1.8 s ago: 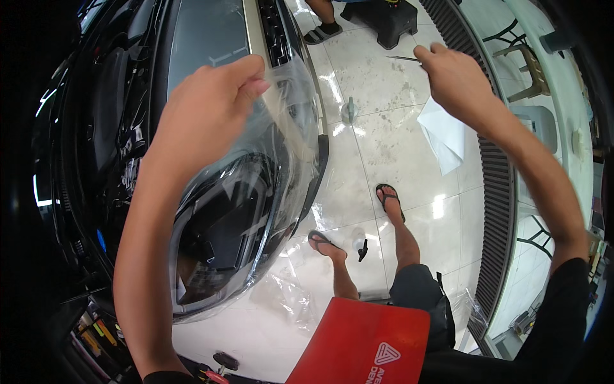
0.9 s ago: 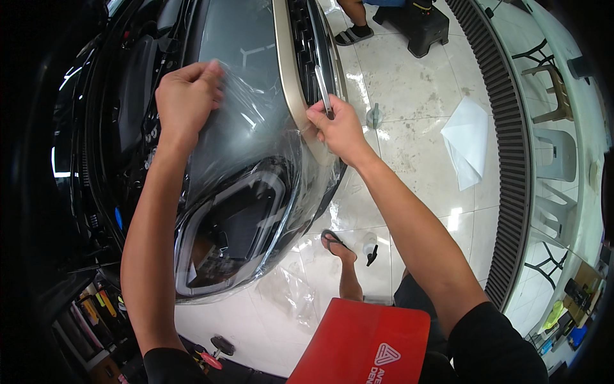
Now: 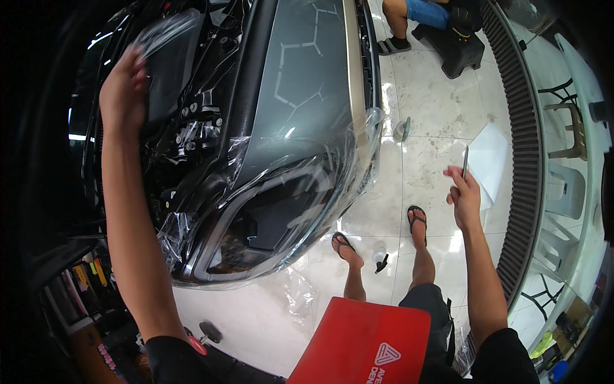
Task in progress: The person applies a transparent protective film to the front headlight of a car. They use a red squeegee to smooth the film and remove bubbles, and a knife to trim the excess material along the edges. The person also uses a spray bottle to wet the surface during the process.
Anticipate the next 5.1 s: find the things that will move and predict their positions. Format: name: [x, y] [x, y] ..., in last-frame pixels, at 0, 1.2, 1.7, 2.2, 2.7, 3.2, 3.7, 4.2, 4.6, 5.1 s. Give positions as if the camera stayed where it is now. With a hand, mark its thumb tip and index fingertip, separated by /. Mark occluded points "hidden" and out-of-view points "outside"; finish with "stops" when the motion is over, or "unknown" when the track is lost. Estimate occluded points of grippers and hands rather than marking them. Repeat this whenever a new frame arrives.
red squeegee: [363, 346] [363, 346] [363, 346] [363, 346] [363, 346] [312, 200] [313, 169] [300, 190] [268, 202] [307, 161]
slim metal knife: [465, 163] [356, 141] [391, 127] [261, 101] hidden hidden hidden hidden hidden hidden
transparent protective film sheet: [269, 211] [290, 219] [288, 216] [264, 219] [261, 228] [260, 228] [259, 228] [248, 232] [247, 239] [262, 223]
left hand: [132, 49]/[143, 49] [261, 180]/[260, 171] [267, 163]/[261, 151] [272, 179]/[264, 156] [268, 164]/[261, 155] [276, 155]/[269, 155] [273, 158]/[269, 153] [268, 164]/[269, 146] [270, 163]/[274, 137] [262, 161]/[260, 141]
right hand: [455, 171]/[449, 168] [351, 160]/[346, 137] [373, 129]/[376, 116] [313, 94]/[272, 88] [330, 279]/[272, 260] [302, 235]/[283, 223] [307, 201]/[294, 178] [284, 222]/[270, 198] [259, 233]/[238, 213] [305, 198]/[303, 170]

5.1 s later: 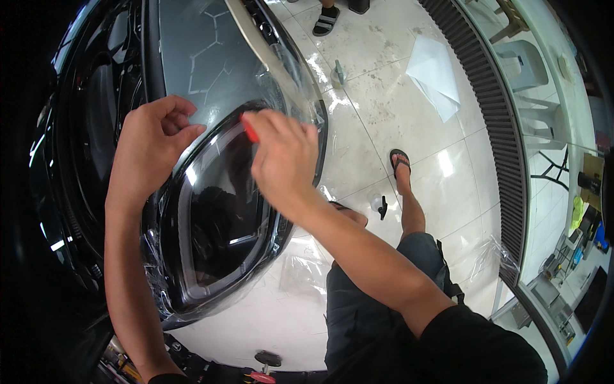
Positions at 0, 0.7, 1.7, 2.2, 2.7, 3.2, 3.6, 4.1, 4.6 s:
red squeegee: [252, 128] [238, 129] [239, 143] [216, 174] [256, 136] [269, 119] [243, 152] [314, 123] [305, 154]
transparent protective film sheet: [228, 202] [224, 209] [231, 214] [225, 215] [224, 206] [230, 203] [225, 214] stops
left hand: [196, 132]/[188, 116] [201, 128]/[188, 119] [195, 127]/[176, 127] [223, 111]/[203, 100] [234, 95]/[214, 95] [233, 97]/[218, 97] [206, 93]/[197, 84] [254, 315]/[251, 309] [343, 285]/[338, 278]
right hand: [254, 152]/[238, 123] [248, 159]/[241, 130] [245, 156]/[222, 133] [226, 184]/[225, 164] [263, 156]/[261, 139] [274, 149]/[272, 125] [257, 171]/[245, 149] [306, 139]/[293, 128] [291, 174]/[280, 157]

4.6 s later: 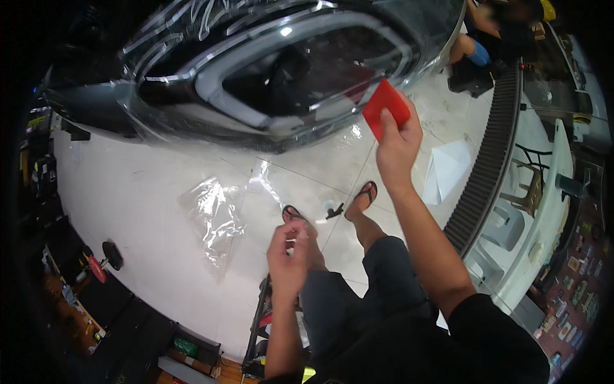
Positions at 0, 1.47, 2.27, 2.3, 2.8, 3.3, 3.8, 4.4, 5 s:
red squeegee: [386, 108] [318, 261] [337, 329] [338, 331] [311, 115] [306, 102] [282, 121] [309, 54] [283, 120]
transparent protective film sheet: [283, 75] [283, 75] [283, 75] [283, 75] [275, 70] [274, 70] [280, 62] [263, 77] [275, 73]
left hand: [303, 232]/[301, 222] [247, 229]/[248, 221] [243, 207]/[242, 195] [238, 204]/[236, 191] outside outside outside [239, 1]/outside outside
right hand: [386, 106]/[391, 90] [253, 288]/[231, 288] outside outside [323, 106]/[287, 66] [297, 62]/[277, 25] [266, 77]/[243, 49] [292, 42]/[267, 4] [240, 100]/[211, 62]

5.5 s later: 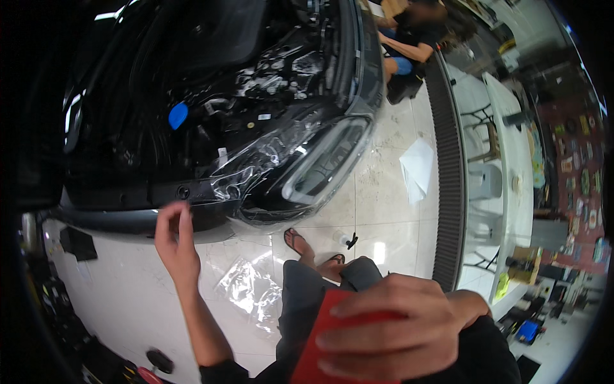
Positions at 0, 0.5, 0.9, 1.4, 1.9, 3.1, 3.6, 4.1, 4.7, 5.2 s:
red squeegee: [341, 341] [428, 358] stops
slim metal knife: hidden hidden hidden hidden hidden hidden hidden [329, 99] [317, 118] [307, 134]
left hand: [186, 213]/[186, 208] [350, 262]/[353, 254] [291, 255]/[291, 245] [286, 237]/[283, 228] [265, 260]/[264, 253] [242, 231]/[242, 217] [264, 227]/[258, 218] [252, 175]/[239, 144] [251, 160]/[240, 159] [247, 157]/[237, 158]
right hand: [350, 355]/[331, 352] [429, 326]/[438, 310] [400, 350]/[401, 347] [339, 362]/[339, 366] [368, 374]/[363, 374] [381, 66]/[362, 61] [370, 58]/[358, 60] [353, 100]/[336, 96] [303, 155]/[289, 150] [316, 139]/[306, 135]

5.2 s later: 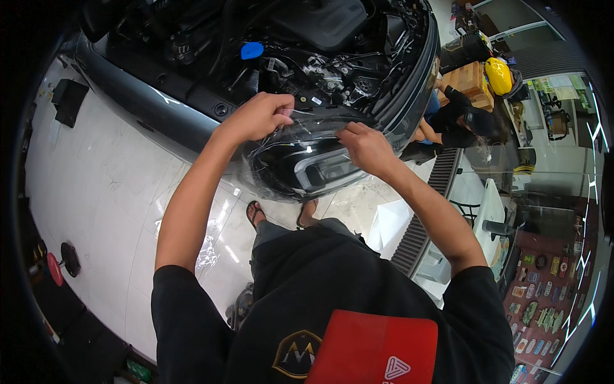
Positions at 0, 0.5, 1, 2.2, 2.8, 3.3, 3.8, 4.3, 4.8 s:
red squeegee: [376, 349] [376, 349] [376, 349] [376, 349] [383, 321] [281, 174] [331, 147] [360, 144] [376, 146]
slim metal knife: [342, 136] [346, 134] [392, 111] [492, 209] [197, 113] [211, 65] [215, 71] [213, 75] [203, 80]
clear film offcut strip: hidden hidden [335, 114] [387, 197] hidden hidden hidden hidden hidden
left hand: [289, 121]/[281, 116] [318, 129]/[314, 122] [313, 107]/[308, 105] [378, 201]/[374, 177] [206, 97]/[225, 116] [224, 59]/[224, 65] [224, 64]/[231, 66] [223, 68]/[233, 69] [215, 71]/[224, 72]
right hand: [345, 144]/[340, 136] [356, 144]/[350, 138] [406, 122]/[398, 110] [481, 218]/[483, 211] [411, 302]/[426, 272] [291, 184]/[289, 166] [337, 160]/[335, 144] [366, 157]/[367, 143] [380, 155]/[380, 144]

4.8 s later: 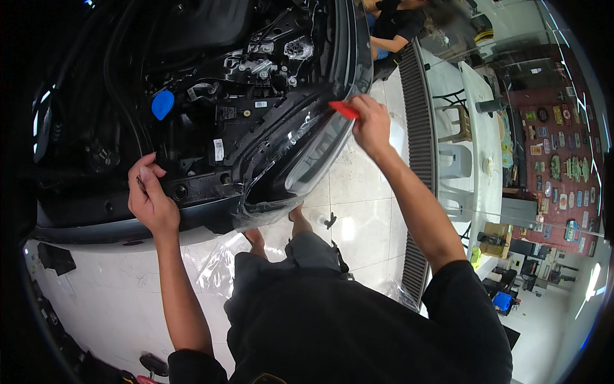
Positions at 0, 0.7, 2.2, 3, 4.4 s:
red squeegee: [344, 109] [303, 143] outside outside outside
slim metal knife: [141, 182] [143, 176] [164, 151] [264, 232] [276, 220]
transparent protective film sheet: [297, 161] [297, 161] [297, 161] [297, 161] [285, 166]
left hand: [144, 167]/[153, 156] [145, 164]/[151, 150] [169, 150]/[172, 148] [257, 215]/[250, 186] [231, 183]/[222, 190]
right hand: [354, 116]/[347, 106] [315, 147]/[306, 133] outside [266, 251]/[264, 250] [272, 238]/[270, 231]

